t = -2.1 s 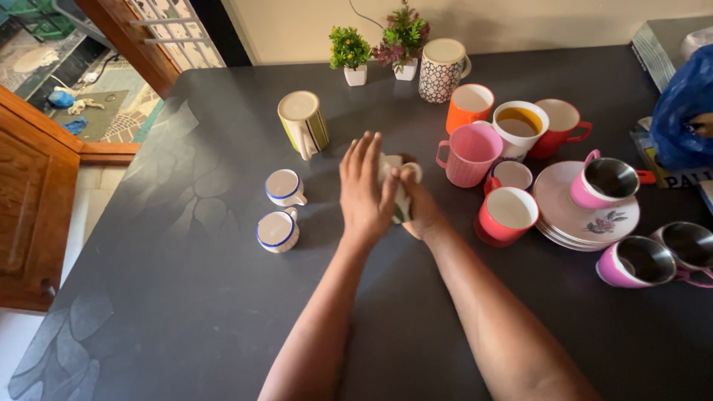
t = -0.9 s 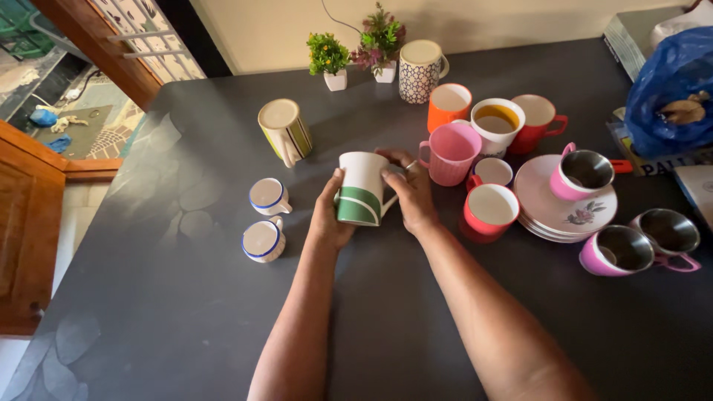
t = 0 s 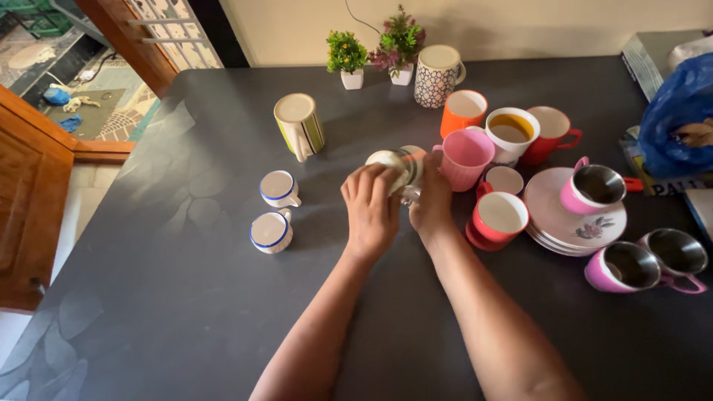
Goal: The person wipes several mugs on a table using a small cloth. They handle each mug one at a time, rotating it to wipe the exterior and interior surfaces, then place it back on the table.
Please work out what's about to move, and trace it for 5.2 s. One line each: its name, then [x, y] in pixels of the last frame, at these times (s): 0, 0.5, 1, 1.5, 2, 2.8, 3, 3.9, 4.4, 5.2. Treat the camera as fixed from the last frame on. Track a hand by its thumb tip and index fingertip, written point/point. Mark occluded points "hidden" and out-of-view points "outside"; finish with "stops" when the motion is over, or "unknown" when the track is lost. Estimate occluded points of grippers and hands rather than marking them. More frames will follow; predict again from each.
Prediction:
white and green Herbalife mug: [399, 170] [397, 170] [401, 169] [405, 166] [397, 173] [382, 194] [371, 206] [381, 196] [380, 188] [400, 169]
small white cloth: [381, 164] [367, 161] [375, 167] [384, 165] [373, 167] [368, 165] [351, 183] [358, 180] [354, 181] [368, 166]
left hand: [395, 189]/[394, 170] [370, 185]/[374, 163] [375, 185]/[379, 170] [386, 187]/[388, 169] [375, 183]/[376, 165] [394, 209]/[363, 151] [371, 208]/[378, 181] [381, 203]/[384, 168] [360, 184]/[385, 171] [369, 175]/[359, 158]
right hand: [434, 154]/[415, 157] [428, 157]/[418, 157] [427, 155]/[419, 154] [431, 156]/[418, 154] [422, 157]/[409, 157] [407, 165]/[402, 191] [409, 170]/[393, 187] [406, 168]/[396, 174] [410, 161]/[398, 160] [428, 155]/[422, 150]

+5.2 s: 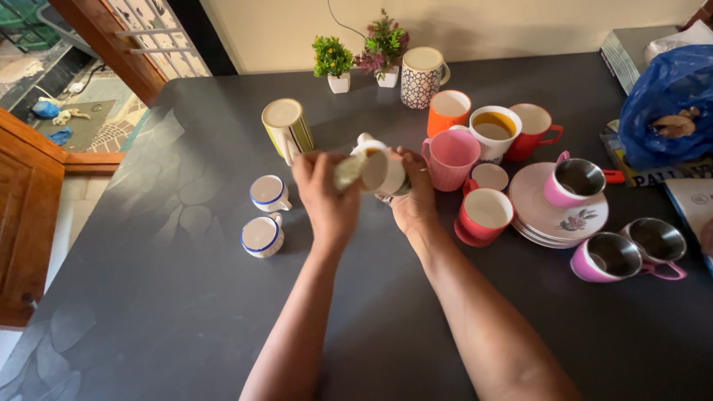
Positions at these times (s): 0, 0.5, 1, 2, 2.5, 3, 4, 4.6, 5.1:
white and green Herbalife mug: [382, 172] [384, 190] [383, 190] [386, 204] [396, 192] [399, 186] [391, 186] [379, 186] [381, 194]
small white cloth: [349, 169] hidden hidden hidden hidden hidden hidden [371, 182] [352, 178]
left hand: [350, 178]/[339, 162] [396, 232]/[398, 205] [367, 184]/[368, 177] [399, 243]/[408, 215] [408, 237]/[414, 209] [420, 218]/[419, 183] [412, 223]/[407, 174] [389, 218]/[388, 203] [374, 189]/[367, 165]
right hand: [409, 156]/[403, 152] [397, 165]/[393, 159] [399, 164]/[394, 161] [395, 170]/[386, 167] [419, 157]/[390, 156] [433, 154]/[398, 152] [425, 153]/[393, 148] [405, 164]/[390, 147] [409, 206]/[383, 145]

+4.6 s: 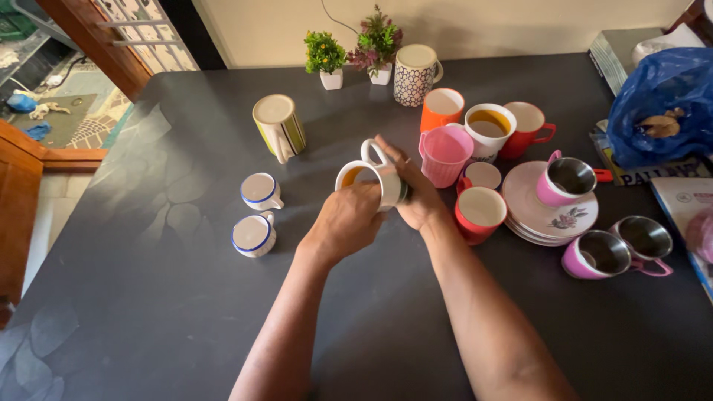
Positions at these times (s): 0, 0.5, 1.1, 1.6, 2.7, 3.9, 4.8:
white and green Herbalife mug: [372, 182] [375, 190] [377, 164] [353, 181] [385, 200] [382, 195] [394, 174]
small white cloth: [365, 178] [346, 174] [349, 187] [331, 194] [350, 189] [352, 193] [390, 193]
left hand: [383, 215]/[382, 199] [368, 185]/[361, 161] [387, 201]/[381, 163] [365, 212]/[339, 155] [360, 192]/[366, 171] [355, 189]/[354, 181] [398, 216]/[410, 197]
right hand: [399, 160]/[383, 143] [403, 202]/[377, 141] [387, 162]/[400, 150] [381, 169]/[381, 164] [415, 159]/[379, 168] [392, 157]/[403, 171] [423, 153]/[399, 154]

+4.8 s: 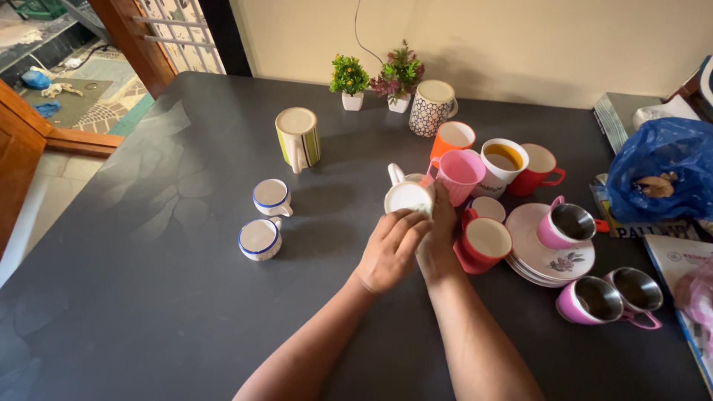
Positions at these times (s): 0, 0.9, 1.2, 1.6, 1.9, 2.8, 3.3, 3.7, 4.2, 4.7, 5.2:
white and green Herbalife mug: [409, 197] [401, 201] [396, 213] [392, 227] [385, 237] [383, 219] [425, 195] [452, 192] [453, 200] stops
lime-green striped mug: [299, 138] [299, 138] [299, 138] [299, 138] [299, 138] [299, 138] [299, 138] [299, 138] [301, 136] [353, 170] [360, 190]
small white cloth: [410, 214] [409, 248] [344, 194] [368, 192] [363, 195] [349, 202] [370, 207] [376, 209] [325, 181] [338, 206] [335, 198]
left hand: [414, 237]/[429, 220] [415, 245]/[423, 231] [344, 193]/[345, 179] [356, 188]/[379, 186] [371, 186]/[371, 197] [334, 186]/[347, 188] [379, 209]/[379, 186] [375, 205]/[376, 193] [322, 179]/[309, 161] [334, 198]/[340, 192] [327, 177]/[331, 173]
right hand: [439, 181]/[417, 179] [429, 179]/[418, 188] [419, 179]/[414, 189] [407, 182]/[403, 199] [393, 183]/[384, 208] [390, 182]/[399, 206] [393, 193]/[395, 186] [424, 188]/[420, 180] [340, 230]/[343, 234] [362, 203]/[387, 169] [362, 215]/[381, 176]

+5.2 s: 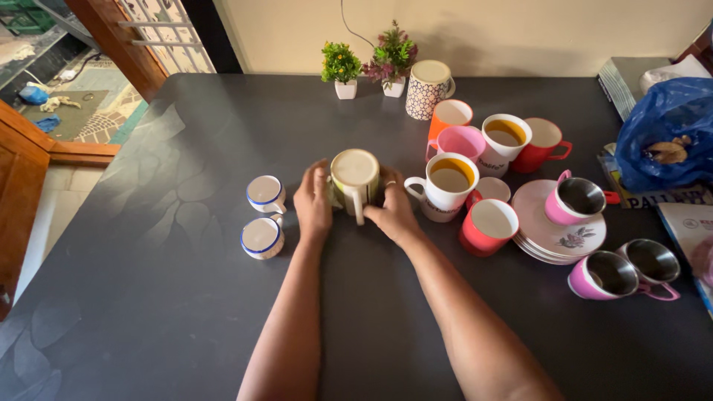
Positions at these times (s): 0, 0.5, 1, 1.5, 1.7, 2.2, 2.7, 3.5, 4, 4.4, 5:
lime-green striped mug: [355, 180] [349, 191] [354, 188] [340, 187] [356, 195] [362, 193] [347, 196] [360, 192] [367, 184] [359, 190] [370, 185]
small white cloth: [331, 192] [317, 192] hidden hidden hidden hidden hidden hidden hidden hidden [352, 170]
left hand: [319, 170]/[325, 166] [305, 173]/[324, 162] [329, 180]/[336, 162] [371, 185]/[372, 163] [337, 171]/[345, 159] [355, 178]/[356, 157] [376, 185]/[370, 158] [351, 177]/[350, 159] [354, 175]/[345, 147] [408, 198]/[392, 153] [340, 170]/[346, 159]
right hand: [360, 206]/[376, 165] [355, 217]/[361, 166] [353, 216]/[378, 156] [352, 197]/[375, 163] [349, 219]/[370, 168] [352, 205]/[375, 155] [365, 200]/[373, 169] [363, 206]/[375, 158] [369, 183]/[383, 178] [392, 171]/[380, 172] [380, 180]/[381, 165]

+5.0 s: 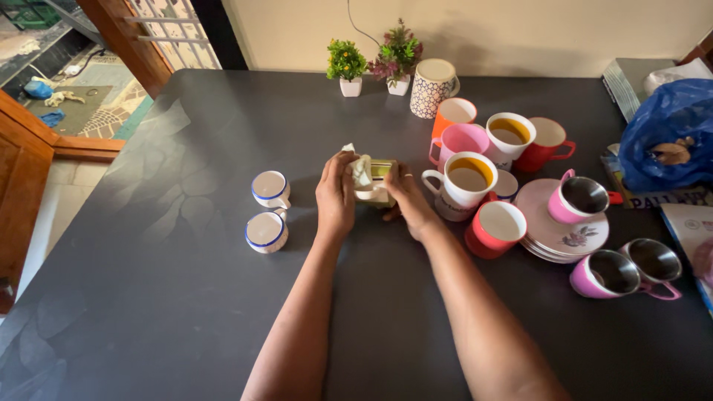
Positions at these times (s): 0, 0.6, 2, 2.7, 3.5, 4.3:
small white cloth: [358, 167] [383, 176] [348, 164] hidden hidden hidden
left hand: [346, 167]/[352, 156] [384, 186]/[388, 165] [362, 187]/[347, 165] [371, 185]/[361, 159] [359, 178]/[361, 161] [358, 176]/[363, 162]
right hand: [386, 177]/[386, 163] [376, 208]/[380, 156] [379, 179]/[387, 163] [381, 187]/[381, 167] [380, 178]/[385, 180] [373, 186]/[381, 172]

